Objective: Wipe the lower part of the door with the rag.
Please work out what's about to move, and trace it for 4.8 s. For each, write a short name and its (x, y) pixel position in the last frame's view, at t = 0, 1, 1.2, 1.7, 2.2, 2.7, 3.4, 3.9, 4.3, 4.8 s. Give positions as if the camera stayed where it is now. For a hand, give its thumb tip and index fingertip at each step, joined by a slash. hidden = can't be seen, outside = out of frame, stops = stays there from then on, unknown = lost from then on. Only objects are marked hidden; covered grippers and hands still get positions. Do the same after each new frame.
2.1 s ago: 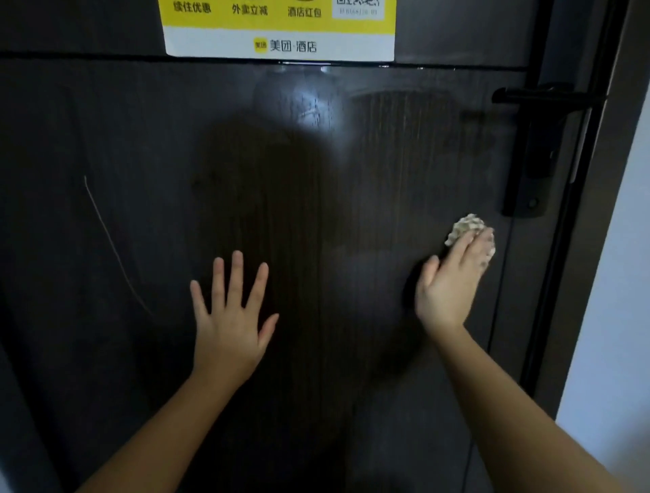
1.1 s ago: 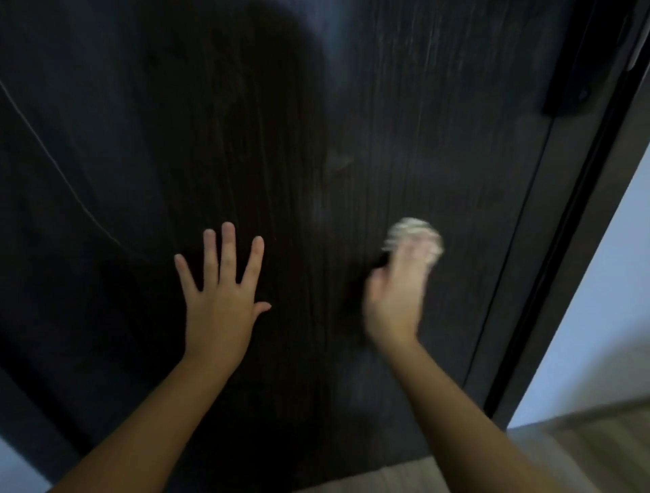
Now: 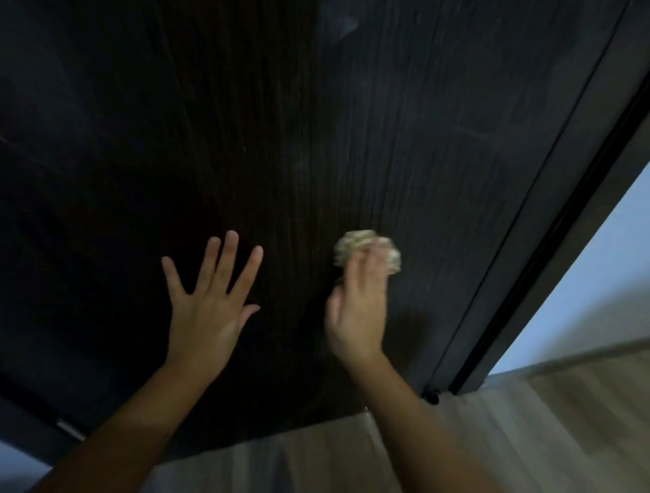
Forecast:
checkered rag: (367, 250) (407, 303) (379, 315) (337, 334) (327, 331) (376, 361) (350, 399) (366, 401) (360, 394) (353, 385)
left hand: (250, 308)/(251, 243) (231, 361)/(219, 306) (236, 367)/(225, 309) (218, 373)/(225, 312) (242, 374)/(253, 343) (285, 404)/(295, 400) (239, 378)/(262, 392) (243, 376)/(247, 385) (241, 381)/(243, 388) (243, 381)/(243, 390)
right hand: (340, 285)/(362, 245) (378, 317)/(412, 302) (350, 321)/(382, 312) (317, 345)/(316, 348) (336, 330)/(332, 320) (387, 362)/(381, 353) (356, 395)/(353, 390) (369, 398)/(362, 393) unknown

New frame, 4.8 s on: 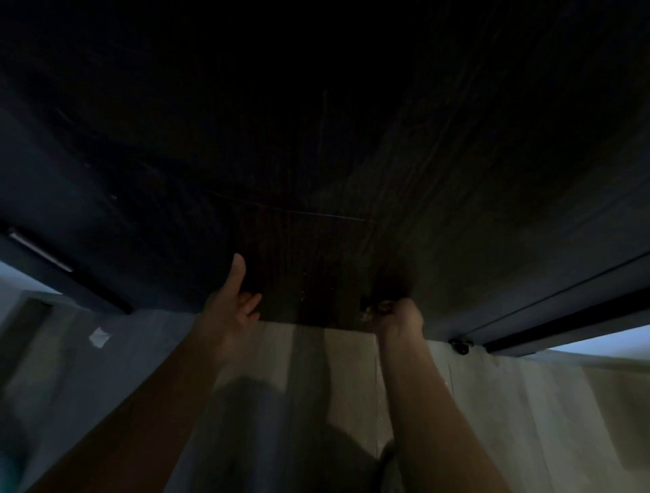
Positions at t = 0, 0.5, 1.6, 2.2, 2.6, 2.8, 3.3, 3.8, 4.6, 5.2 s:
checkered rag: (379, 308) (393, 293) (321, 294) (378, 231) (329, 224) (357, 227) (273, 216) (199, 195) (120, 141) (59, 98)
left hand: (242, 260)/(246, 270) (241, 256)/(243, 272) (308, 316)/(308, 258) (377, 242)/(372, 240) (328, 230)/(327, 225) (353, 234)/(352, 228) (263, 222)/(270, 210) (190, 201)/(195, 193) (69, 138)/(80, 155) outside/(9, 80)
right hand: (384, 304)/(376, 291) (397, 288)/(404, 277) (326, 320)/(310, 284) (460, 256)/(461, 249) (473, 201)/(469, 191) (456, 198)/(443, 184) (433, 189)/(447, 196) (394, 184)/(424, 189) (367, 179)/(430, 191) (361, 178)/(428, 197)

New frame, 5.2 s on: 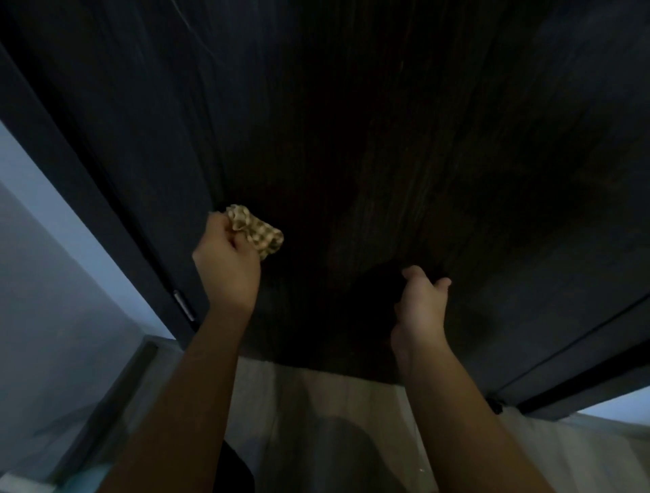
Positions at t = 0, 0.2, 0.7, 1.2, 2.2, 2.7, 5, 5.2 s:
checkered rag: (255, 232) (257, 269) (299, 263) (360, 356) (390, 377) (384, 357) (324, 333) (314, 327)
left hand: (232, 233)/(238, 226) (236, 267)/(239, 265) (280, 264)/(284, 261) (348, 357)/(351, 356) (368, 364)/(374, 359) (369, 355)/(374, 347) (303, 317)/(313, 304) unknown
right hand: (401, 269)/(444, 277) (401, 267)/(444, 276) (397, 271)/(444, 277) (412, 356)/(409, 346) (447, 373)/(440, 365) (453, 360)/(450, 348) (397, 346)/(404, 352) unknown

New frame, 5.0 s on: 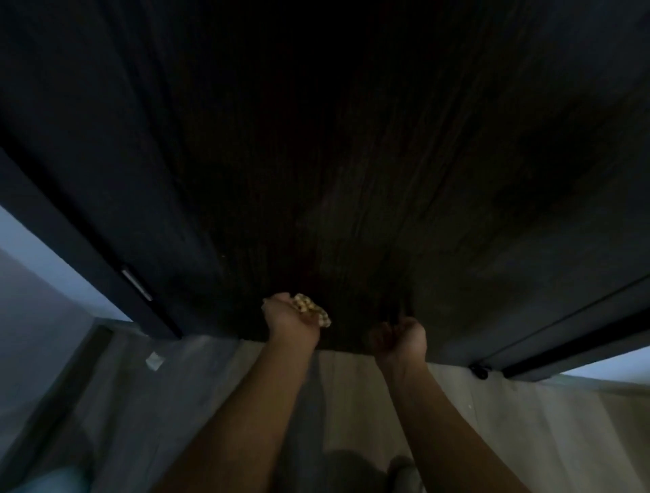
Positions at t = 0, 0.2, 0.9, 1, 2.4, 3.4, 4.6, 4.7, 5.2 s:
checkered rag: (310, 309) (299, 303) (249, 276) (272, 271) (447, 159) (405, 195) hidden hidden hidden

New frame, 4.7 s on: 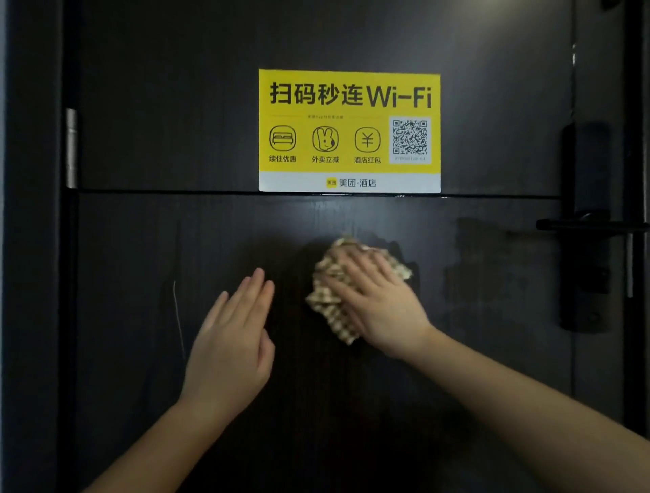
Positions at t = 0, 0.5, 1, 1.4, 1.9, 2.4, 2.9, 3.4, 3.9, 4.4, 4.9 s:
checkered rag: (352, 286) (387, 270) (377, 272) (337, 256) (106, 257) (201, 265) (196, 236) (334, 234) (112, 285) (284, 323) (239, 307)
left hand: (263, 330)/(269, 283) (380, 296)/(369, 268) (369, 286)/(363, 280) (335, 292)/(323, 246) (130, 282)/(94, 273) (208, 286)/(189, 239) (205, 247)/(172, 208) (325, 258)/(321, 208) (121, 293)/(82, 261) (289, 342)/(277, 287) (257, 317)/(209, 295)
right hand: (347, 305)/(326, 271) (397, 289)/(380, 247) (399, 291)/(390, 255) (376, 284)/(368, 239) (267, 286)/(279, 242) (267, 283)/(280, 240) (270, 279)/(281, 237) (345, 272)/(360, 231) (299, 298)/(309, 257) (308, 298)/(314, 259) (368, 315)/(378, 274)

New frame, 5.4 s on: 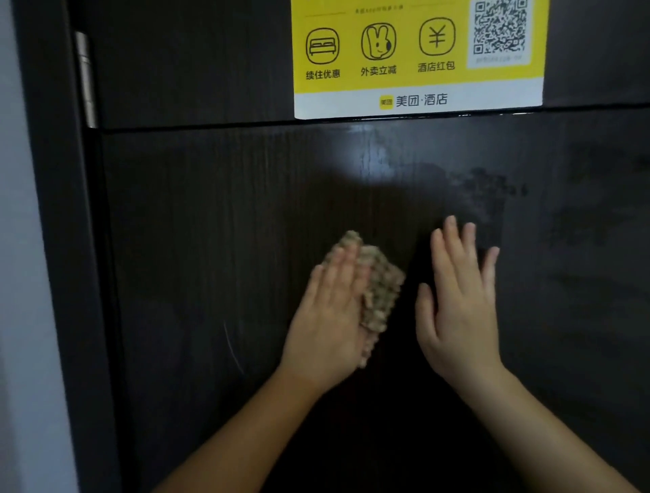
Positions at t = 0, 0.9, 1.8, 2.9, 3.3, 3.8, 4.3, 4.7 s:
checkered rag: (368, 289) (300, 338) (298, 340) (272, 434) (375, 378) (323, 367) (311, 351) (268, 394)
left hand: (366, 314)/(355, 255) (314, 360)/(284, 304) (302, 363)/(293, 307) (275, 436)/(271, 389) (220, 470)/(205, 413) (175, 478)/(153, 420) (179, 475)/(161, 420) (175, 483)/(151, 430)
right hand: (426, 280)/(437, 228) (355, 302)/(358, 258) (349, 306)/(357, 259) (273, 468)/(281, 393) (391, 416)/(388, 374) (324, 401)/(311, 359) (317, 383)/(292, 345) (278, 424)/(253, 390)

